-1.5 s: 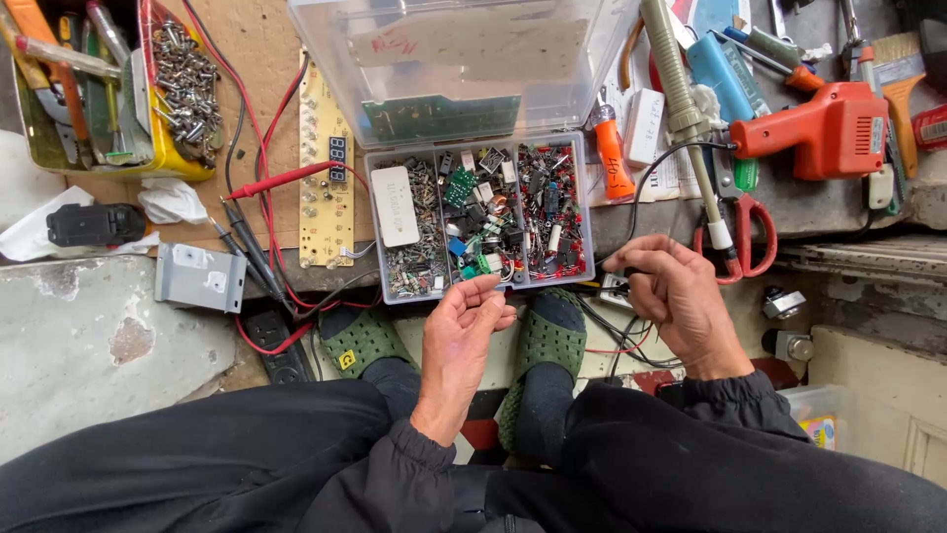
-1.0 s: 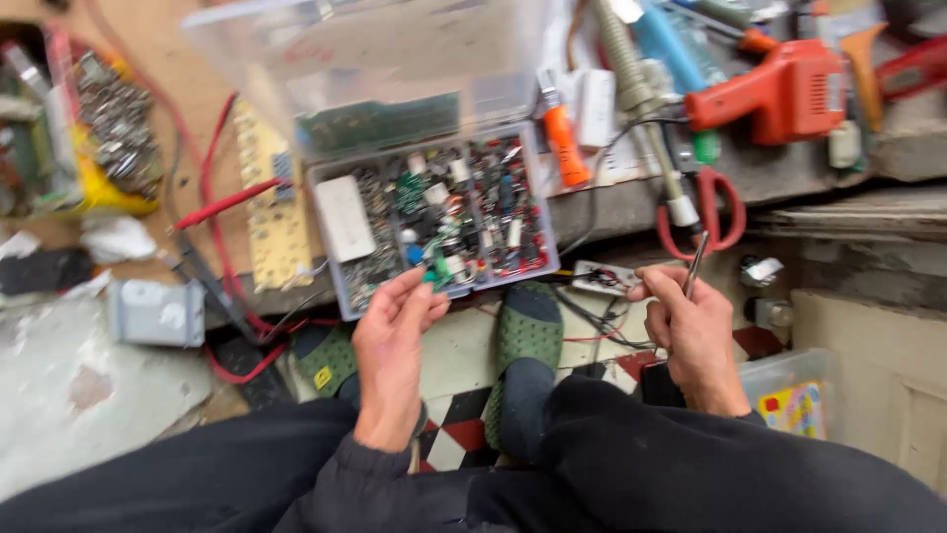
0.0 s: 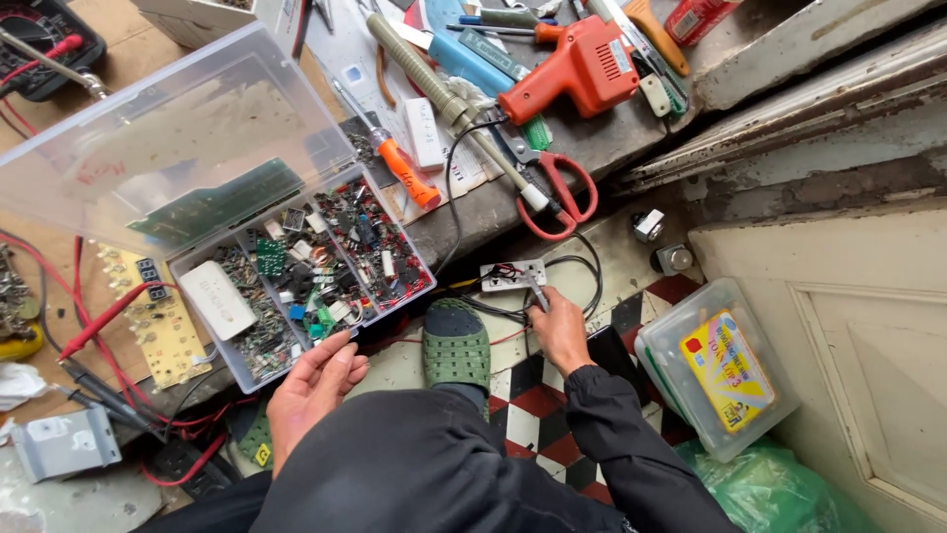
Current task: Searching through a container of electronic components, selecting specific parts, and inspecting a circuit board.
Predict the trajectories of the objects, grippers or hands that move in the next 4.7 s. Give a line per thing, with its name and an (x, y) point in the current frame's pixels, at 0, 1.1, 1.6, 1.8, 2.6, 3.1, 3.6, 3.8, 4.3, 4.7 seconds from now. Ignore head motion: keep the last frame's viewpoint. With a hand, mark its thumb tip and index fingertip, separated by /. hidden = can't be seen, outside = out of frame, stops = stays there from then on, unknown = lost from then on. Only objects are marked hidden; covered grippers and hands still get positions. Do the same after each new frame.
metal tweezers: (539, 295) (556, 278) (452, 268) (451, 272) (457, 274) (458, 277) stops
left hand: (345, 358)/(347, 339) (342, 352)/(350, 334) (347, 352)/(357, 334) (363, 348)/(367, 326) (374, 318)/(386, 291) (384, 319)/(379, 285) (387, 320)/(379, 287) (386, 321)/(378, 288) (390, 321)/(381, 289) (396, 324)/(386, 291)
right hand: (535, 310)/(535, 301) (528, 292)/(527, 282) (433, 291)/(417, 286) (434, 291)/(417, 286) (429, 301)/(423, 284) (424, 306)/(424, 286) (424, 313)/(421, 295) (416, 312)/(410, 296) (421, 311)/(417, 293) (424, 313)/(421, 296)

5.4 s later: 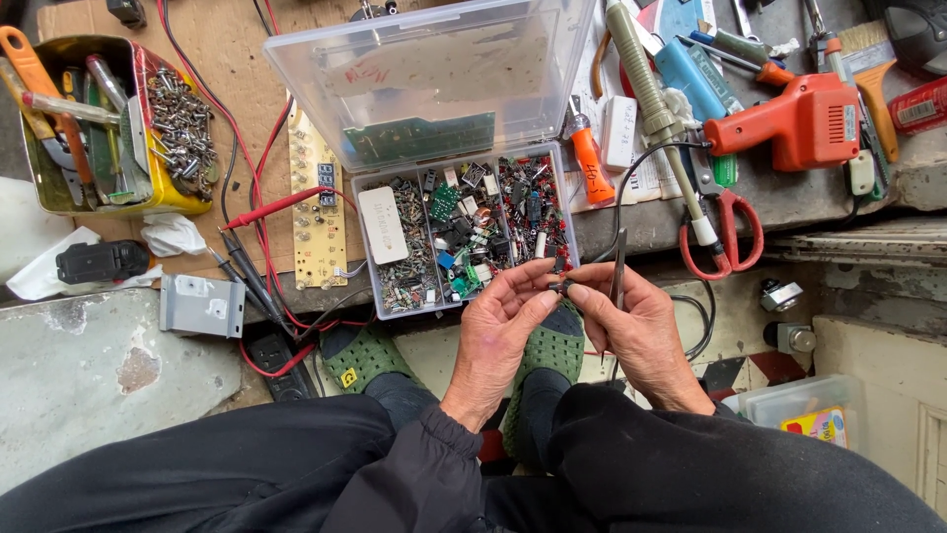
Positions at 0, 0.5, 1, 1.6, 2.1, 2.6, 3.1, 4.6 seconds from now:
metal tweezers: (617, 280) (619, 280) (613, 273) (625, 258) (544, 273) (503, 287) (506, 275) (547, 282)
small round black component: (561, 286) (559, 286) hidden hidden hidden hidden hidden (506, 293)
left hand: (554, 296)/(547, 261) (554, 297)/(547, 262) (406, 282)/(400, 261) (429, 308)/(423, 287) (466, 307)/(466, 289) (439, 308)/(437, 283) (431, 306)/(428, 282) (506, 306)/(501, 279)
right hand: (576, 292)/(575, 276) (575, 293)/(577, 268) (579, 276)/(581, 259) (583, 243)/(570, 258) (538, 277)/(538, 288) (515, 295)/(516, 286) (516, 286)/(530, 283) (526, 284)/(514, 299)

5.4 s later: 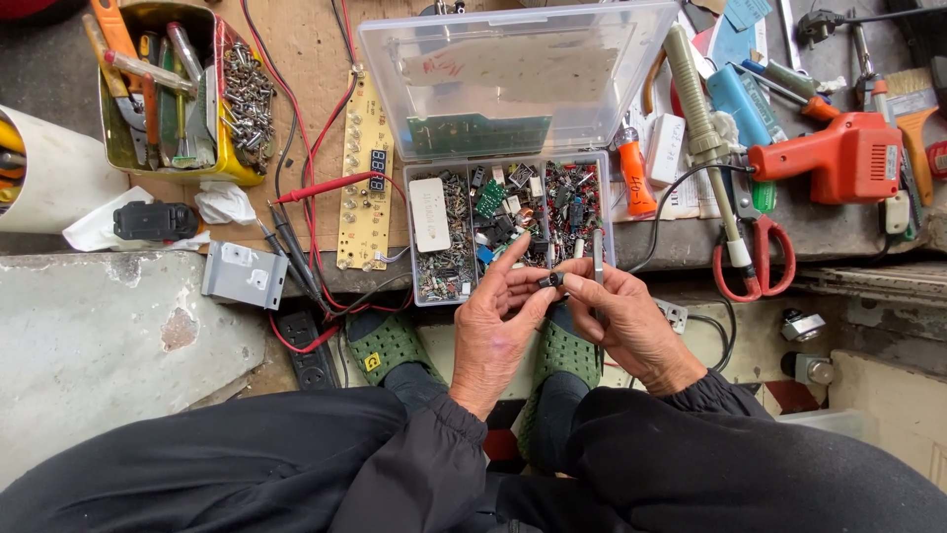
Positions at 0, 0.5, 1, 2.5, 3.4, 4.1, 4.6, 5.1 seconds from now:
metal tweezers: (599, 274) (602, 278) (604, 281) (600, 280) (601, 282) (604, 273) (580, 286) (576, 285)
small round black component: (552, 278) (554, 281) (554, 280) (554, 281) (561, 281) (558, 284) (538, 308) (529, 293)
left hand: (547, 292)/(523, 236) (552, 294)/(524, 234) (551, 294)/(525, 236) (547, 295)/(528, 239) (554, 296)/(537, 248) (482, 277)/(478, 269) (547, 322)/(537, 293) (525, 307)/(524, 285)
right hand: (572, 282)/(563, 273) (571, 280)/(561, 268) (569, 284)/(563, 270) (570, 287)/(563, 274) (580, 278)/(558, 273) (569, 283)/(569, 266) (547, 303)/(550, 290) (545, 297)/(546, 290)

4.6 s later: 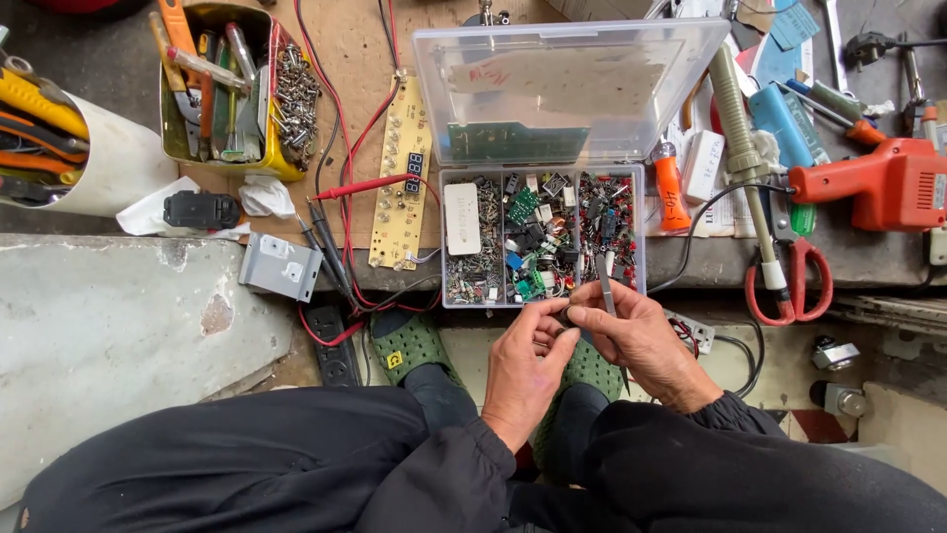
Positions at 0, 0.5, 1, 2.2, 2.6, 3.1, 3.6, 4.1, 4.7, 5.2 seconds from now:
metal tweezers: (608, 298) (605, 295) (686, 289) (598, 218) (578, 228) (597, 262) (606, 281) (706, 229) (585, 259) (565, 294)
small round black component: (565, 317) (557, 301) (530, 278) (545, 155) (556, 154) (590, 157) (606, 166) (537, 165) (506, 303) (504, 301)
left hand: (574, 331)/(565, 302) (553, 315)/(552, 292) (539, 292)/(532, 271) (555, 159)/(542, 150) (560, 159)/(549, 151) (598, 163)/(590, 152) (607, 175)/(612, 156) (547, 174)/(533, 164) (509, 314)/(499, 307) (513, 312)/(502, 293)
right hand: (575, 312)/(577, 300) (573, 306)/(574, 299) (677, 264)/(651, 271) (624, 232)/(604, 192) (610, 237)/(591, 197) (619, 278)/(607, 234) (626, 297)/(613, 254) (678, 231)/(660, 223) (578, 272)/(561, 260) (557, 309)/(544, 306)

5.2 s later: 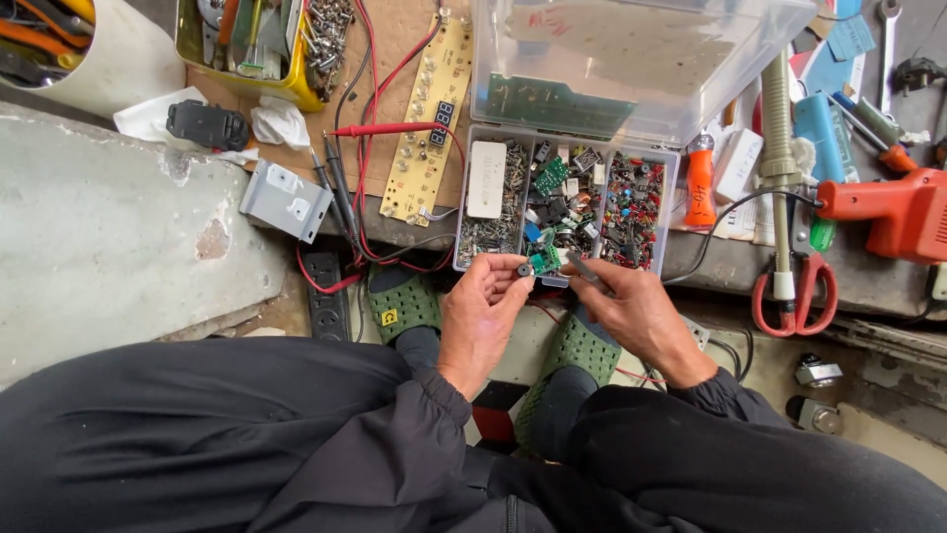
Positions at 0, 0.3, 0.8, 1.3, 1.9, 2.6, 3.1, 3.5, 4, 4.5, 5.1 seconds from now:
metal tweezers: (589, 274) (602, 250) (602, 263) (570, 259) (570, 256) (576, 254) (667, 275) (636, 229) (639, 237) (637, 251) (637, 248)
small round black component: (524, 269) (523, 269) (528, 272) (495, 256) (500, 262) (523, 259) (566, 242) (559, 234) (560, 231) (559, 237) (576, 238)
small round black component with green underside: hidden hidden hidden hidden hidden hidden (612, 269) (599, 246) stops
left hand: (532, 282)/(524, 262) (529, 282)/(521, 264) (535, 283)/(526, 270) (502, 264)/(489, 257) (510, 269)/(497, 257) (521, 270)/(519, 259) (552, 256)/(562, 239) (544, 245)/(549, 231) (546, 240)/(548, 227) (550, 246)/(556, 230) (568, 252)/(569, 234)
right hand: (578, 288)/(563, 282) (593, 264)/(576, 242) (592, 278)/(582, 269) (583, 276)/(583, 268) (578, 273)/(579, 260) (583, 270)/(593, 258) (632, 277)/(635, 270) (599, 250)/(608, 249) (619, 241)/(598, 236) stops

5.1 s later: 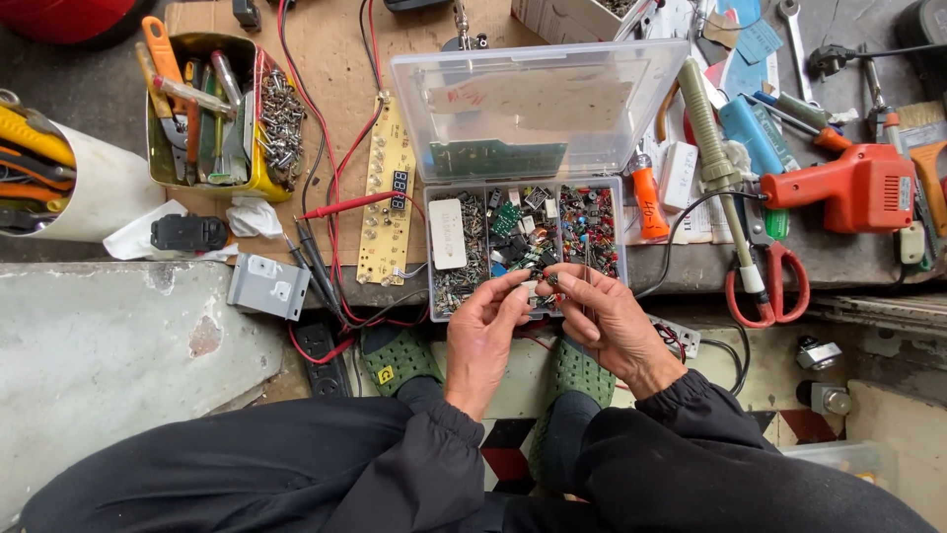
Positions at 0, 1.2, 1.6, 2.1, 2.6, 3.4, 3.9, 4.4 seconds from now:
metal tweezers: (587, 275) (584, 279) (632, 293) (667, 292) (664, 285) (655, 285) stops
small round black component: (531, 277) (543, 299) (557, 292) (570, 275) (558, 279) stops
small round black component with green underside: (552, 278) (563, 285) (606, 276) (629, 276) (624, 274) (617, 278) (614, 279) (609, 281)
left hand: (525, 292)/(525, 274) (550, 295)/(555, 289) (570, 289)/(572, 283) (562, 283)/(567, 265) (544, 283)/(555, 268) (536, 279)/(550, 273) (561, 292)/(553, 268) (557, 295)/(554, 246)
right hand: (567, 277)/(549, 269) (576, 276)/(561, 291) (622, 273)/(614, 281) (645, 271)/(636, 269) (639, 272)/(628, 264) (633, 272)/(618, 269) (630, 273)/(614, 270) (624, 277)/(610, 270)

